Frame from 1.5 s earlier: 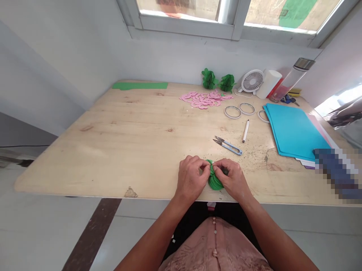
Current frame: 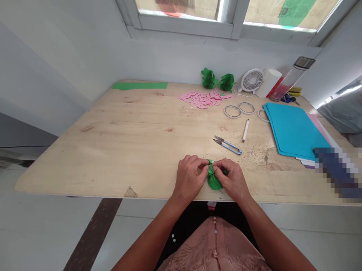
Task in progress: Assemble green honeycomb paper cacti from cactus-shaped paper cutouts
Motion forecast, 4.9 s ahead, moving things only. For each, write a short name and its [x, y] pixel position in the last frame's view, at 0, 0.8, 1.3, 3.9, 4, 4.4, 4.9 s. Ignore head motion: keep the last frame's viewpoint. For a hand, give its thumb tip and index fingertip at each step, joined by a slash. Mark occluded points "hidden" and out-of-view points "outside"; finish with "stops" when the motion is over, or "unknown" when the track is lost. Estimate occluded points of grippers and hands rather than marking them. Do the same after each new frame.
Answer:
right hand: [214, 167]/[211, 169] [213, 167]/[210, 169] [213, 167]/[209, 168] [219, 182]/[217, 168] [224, 177]/[224, 164] [222, 177]/[220, 167] [225, 173]/[221, 169]

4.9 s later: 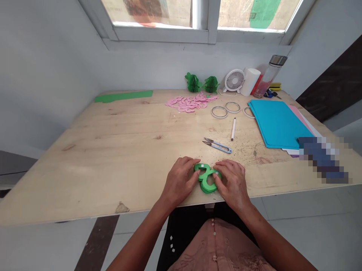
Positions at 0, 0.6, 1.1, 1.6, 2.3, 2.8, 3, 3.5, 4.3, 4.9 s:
stack of green paper cactus cutouts: [206, 178] [203, 179] [203, 179] [204, 178] [202, 175] [202, 173] [202, 173] [202, 169] [204, 175] [205, 177]
left hand: [198, 171]/[202, 163] [197, 171]/[201, 165] [196, 170]/[200, 166] [196, 171]/[199, 171] [198, 172]/[197, 171] [200, 171]/[195, 170] [198, 172]/[193, 170] [197, 171]/[195, 170] [199, 169]/[197, 170] [198, 170]/[200, 169]
right hand: [216, 174]/[212, 170] [209, 174]/[203, 166] [207, 176]/[202, 166] [206, 173]/[201, 169] [202, 171]/[197, 171] [202, 170]/[198, 169] [201, 170]/[197, 169] [201, 170]/[198, 171] [201, 169]/[197, 169] [205, 166]/[199, 167]

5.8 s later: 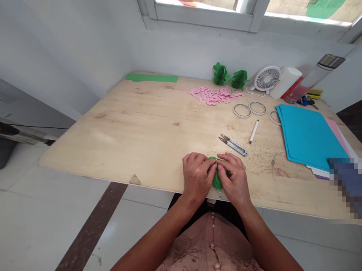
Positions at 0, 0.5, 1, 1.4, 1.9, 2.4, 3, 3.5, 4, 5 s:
left hand: [214, 163]/[217, 165] [213, 163]/[217, 165] [212, 164]/[216, 165] [206, 163]/[209, 166] [208, 165]/[211, 169] [188, 172]/[191, 175] [175, 217]/[177, 224] [173, 199]/[180, 195] [217, 175]/[225, 171] [223, 177]/[226, 180]
right hand: [220, 166]/[212, 164] [220, 167]/[212, 164] [220, 168]/[212, 165] [220, 167]/[213, 165] [219, 168]/[212, 165] [213, 173]/[208, 168] [212, 179]/[211, 164] [215, 182]/[213, 166] [231, 184]/[227, 178] [228, 180]/[223, 180]

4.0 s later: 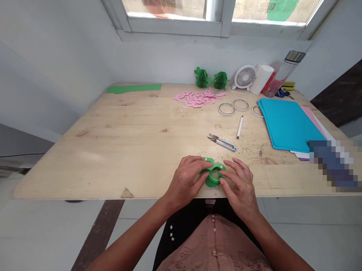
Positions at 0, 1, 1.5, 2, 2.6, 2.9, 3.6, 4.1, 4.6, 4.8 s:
stack of green paper cactus cutouts: [213, 172] [212, 169] [211, 171] [210, 172] [210, 170] [209, 169] [214, 171] [215, 167] [218, 167] [215, 167]
left hand: [207, 172]/[214, 168] [214, 173]/[217, 176] [203, 179]/[205, 182] [175, 208]/[183, 201] [203, 197]/[210, 180] [205, 198]/[209, 180] [214, 185]/[223, 180] [214, 181]/[224, 181] [209, 187]/[225, 189] [205, 177]/[203, 158]
right hand: [223, 179]/[218, 174] [220, 176]/[215, 176] [220, 176]/[215, 176] [214, 196]/[209, 181] [213, 197]/[208, 181] [211, 198]/[207, 182] [228, 188]/[224, 172] [230, 178]/[226, 164] [225, 167]/[225, 154] [222, 164]/[225, 151]

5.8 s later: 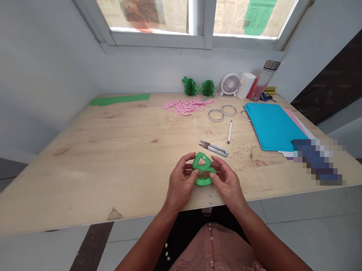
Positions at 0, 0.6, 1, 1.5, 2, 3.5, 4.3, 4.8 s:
left hand: [199, 170]/[196, 155] [194, 175]/[194, 161] [196, 177]/[199, 168] [195, 179]/[200, 169] [194, 177]/[196, 165] [190, 170]/[192, 168] [193, 168]/[196, 168] [194, 166]/[197, 166]
right hand: [210, 173]/[211, 158] [208, 177]/[205, 162] [205, 181]/[200, 169] [203, 181]/[201, 164] [200, 176]/[195, 161] [200, 166]/[196, 168] stops

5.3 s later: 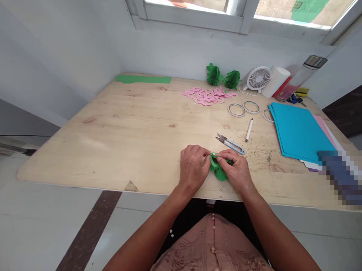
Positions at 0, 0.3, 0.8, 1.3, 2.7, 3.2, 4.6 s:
left hand: [207, 156]/[210, 158] [196, 167]/[197, 172] [197, 172]/[196, 177] [201, 173]/[202, 180] [223, 171]/[224, 171] [223, 168]/[223, 170] [210, 189]/[220, 176]
right hand: [218, 158]/[214, 159] [215, 163]/[210, 162] [207, 174]/[205, 162] [213, 174]/[209, 161] [229, 167]/[225, 169] [229, 171]/[224, 172] [224, 187]/[217, 179]

